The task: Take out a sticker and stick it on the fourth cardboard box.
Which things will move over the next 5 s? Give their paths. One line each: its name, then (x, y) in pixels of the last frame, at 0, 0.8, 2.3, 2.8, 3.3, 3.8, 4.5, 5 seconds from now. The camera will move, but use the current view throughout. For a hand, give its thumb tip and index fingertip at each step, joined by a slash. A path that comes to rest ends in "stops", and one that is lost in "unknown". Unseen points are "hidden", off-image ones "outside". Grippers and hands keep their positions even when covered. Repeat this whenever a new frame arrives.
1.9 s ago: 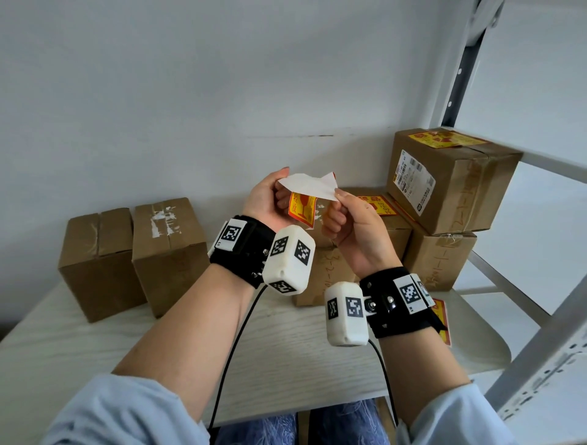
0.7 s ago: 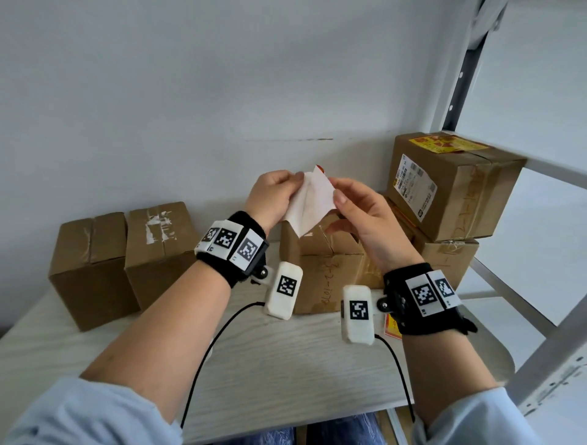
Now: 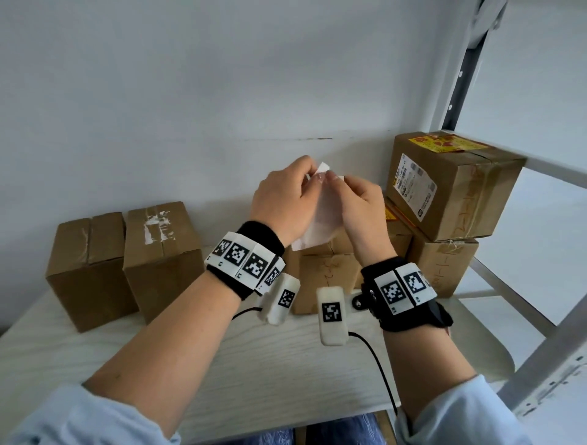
yellow and red fragile sticker: (322, 211) (327, 212) (334, 206) (335, 210) (321, 190) (323, 200) (314, 189) (312, 184)
left hand: (321, 170)/(315, 181) (306, 174)/(303, 186) (307, 223)/(326, 198) (298, 214)/(321, 208) (316, 198)/(314, 200) (303, 197)/(291, 197) (285, 184)/(292, 168) (284, 178)/(286, 159)
right hand: (330, 169)/(331, 200) (345, 184)/(345, 203) (362, 183)/(349, 182) (363, 185)/(356, 184) (343, 192)/(344, 189) (344, 202)/(346, 188) (345, 202)/(349, 178) (343, 201)/(345, 189)

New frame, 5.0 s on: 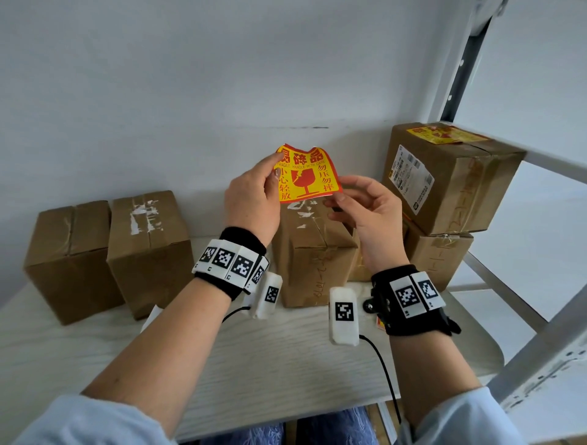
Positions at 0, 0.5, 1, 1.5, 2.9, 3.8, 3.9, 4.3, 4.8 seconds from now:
yellow and red fragile sticker: (306, 174) (303, 164) (318, 195) (321, 199) (322, 220) (319, 222) (319, 222) (318, 220) (315, 230)
left hand: (277, 167)/(279, 147) (322, 190)/(327, 177) (315, 188)/(330, 181) (317, 187)/(330, 178) (324, 190)/(328, 177) (320, 189)/(327, 179) (320, 189)/(327, 179) (322, 187)/(321, 181) (309, 179)/(301, 206)
right hand: (338, 193)/(340, 180) (336, 194)/(340, 176) (333, 193)/(336, 171) (332, 192)/(336, 171) (335, 183)/(324, 190) (335, 187)/(323, 186) (335, 187)/(323, 186) (333, 185)/(324, 188) (317, 189)/(313, 196)

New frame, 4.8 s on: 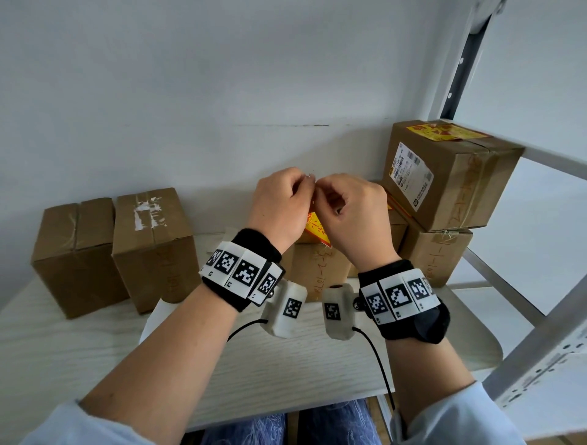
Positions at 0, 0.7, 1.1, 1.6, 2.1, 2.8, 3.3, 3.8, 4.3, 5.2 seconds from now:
yellow and red fragile sticker: (316, 226) (313, 221) (316, 221) (317, 222) (318, 222) (322, 224) (313, 222) (314, 207) (318, 220) (301, 174)
left hand: (310, 175)/(302, 201) (315, 172)/(307, 196) (314, 182)/(320, 183) (314, 180)/(319, 183) (312, 181)/(319, 184) (316, 186)/(322, 188) (316, 182)/(320, 187) (309, 175)/(310, 185) (315, 175)/(318, 187) (284, 155)/(292, 163)
right hand: (318, 185)/(314, 192) (323, 187)/(313, 191) (326, 183)/(318, 186) (323, 182)/(318, 187) (325, 184)/(320, 186) (327, 188)/(321, 194) (325, 189)/(319, 191) (330, 194)/(321, 201) (325, 177)/(324, 196) (344, 194)/(339, 209)

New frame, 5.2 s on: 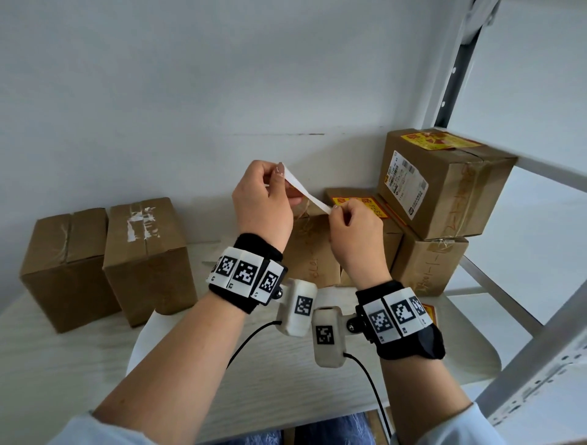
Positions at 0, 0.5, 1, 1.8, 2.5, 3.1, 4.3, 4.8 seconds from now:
yellow and red fragile sticker: (295, 184) (289, 186) (267, 187) (263, 168) (296, 188) (281, 183) (273, 219) (279, 221)
white strip of backing paper: (321, 205) (331, 213) (360, 226) (322, 224) (316, 293) stops
left hand: (278, 166)/(285, 174) (263, 159)/(272, 167) (233, 153)/(240, 161) (238, 143)/(244, 146) (279, 179)/(279, 182) (262, 190)/(264, 188) (261, 216)/(259, 201) (285, 222)/(266, 208)
right hand: (338, 204)/(334, 219) (358, 217)/(354, 232) (384, 208)/(378, 216) (332, 211)/(326, 203) (323, 175)/(311, 220) (291, 187)/(288, 186) (283, 216)/(286, 208) (288, 216)/(290, 213)

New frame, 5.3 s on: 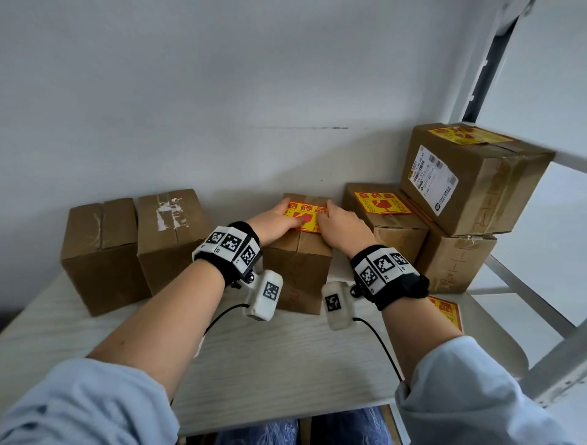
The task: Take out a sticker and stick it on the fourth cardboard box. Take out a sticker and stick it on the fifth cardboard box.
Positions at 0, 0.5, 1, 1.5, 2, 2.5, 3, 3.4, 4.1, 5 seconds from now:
yellow and red fragile sticker: (305, 217) (301, 215) (337, 145) (394, 134) stops
cardboard box with red handwriting: (298, 257) (297, 258) (353, 185) (407, 176) (382, 175) (400, 176) stops
cardboard box with torn white label: (173, 239) (173, 239) (173, 239) (173, 239) (173, 239) (173, 239) (178, 243) (177, 244) (251, 201) (295, 249)
left hand: (305, 218)/(287, 199) (310, 215)/(285, 202) (337, 148)/(312, 124) (397, 150)/(388, 160) (352, 186)/(349, 198) (200, 208)/(185, 200) (220, 238)/(196, 218) (196, 233)/(191, 221) (248, 177)/(251, 167) (309, 217)/(255, 227)
right hand: (320, 213)/(326, 209) (309, 213)/(321, 197) (356, 153)/(368, 134) (437, 133)/(431, 135) (389, 146)/(386, 130) (255, 234)/(271, 214) (287, 285)/(301, 279) (245, 244)/(251, 231) (284, 170)/(286, 177) (327, 252)/(326, 211)

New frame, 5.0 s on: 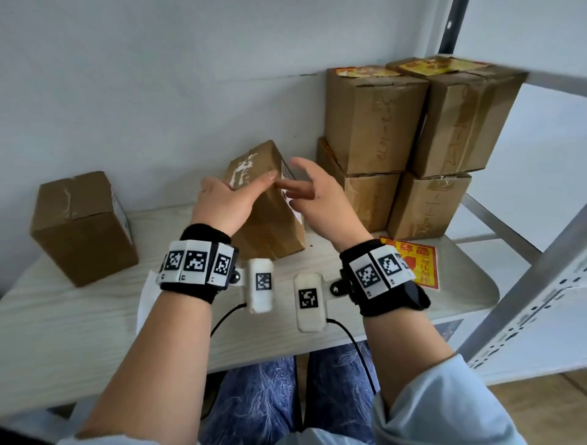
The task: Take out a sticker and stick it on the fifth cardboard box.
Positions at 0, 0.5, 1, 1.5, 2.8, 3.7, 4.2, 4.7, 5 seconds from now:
cardboard box with torn white label: (263, 204) (255, 202) (286, 207) (280, 201) stops
clear bag of fragile stickers: (415, 262) (415, 262) (415, 262) (406, 264) (394, 257) (395, 232) (400, 242) (392, 254) (392, 254)
yellow and red fragile sticker: hidden hidden hidden hidden hidden (395, 214) (417, 164) (357, 153) (315, 131)
left hand: (271, 169)/(224, 186) (244, 171)/(207, 191) (307, 192)/(264, 180) (418, 234)/(394, 238) (379, 222)/(391, 225) (369, 205)/(378, 222) (388, 211)/(382, 221) (351, 183)/(367, 181) (307, 136)/(312, 144)
right hand: (296, 204)/(293, 163) (284, 196)/(294, 179) (325, 187)/(324, 182) (403, 263)/(401, 247) (391, 243)/(383, 238) (403, 198)/(404, 206) (446, 137)/(441, 141) (377, 150)/(373, 142) (340, 151)/(328, 137)

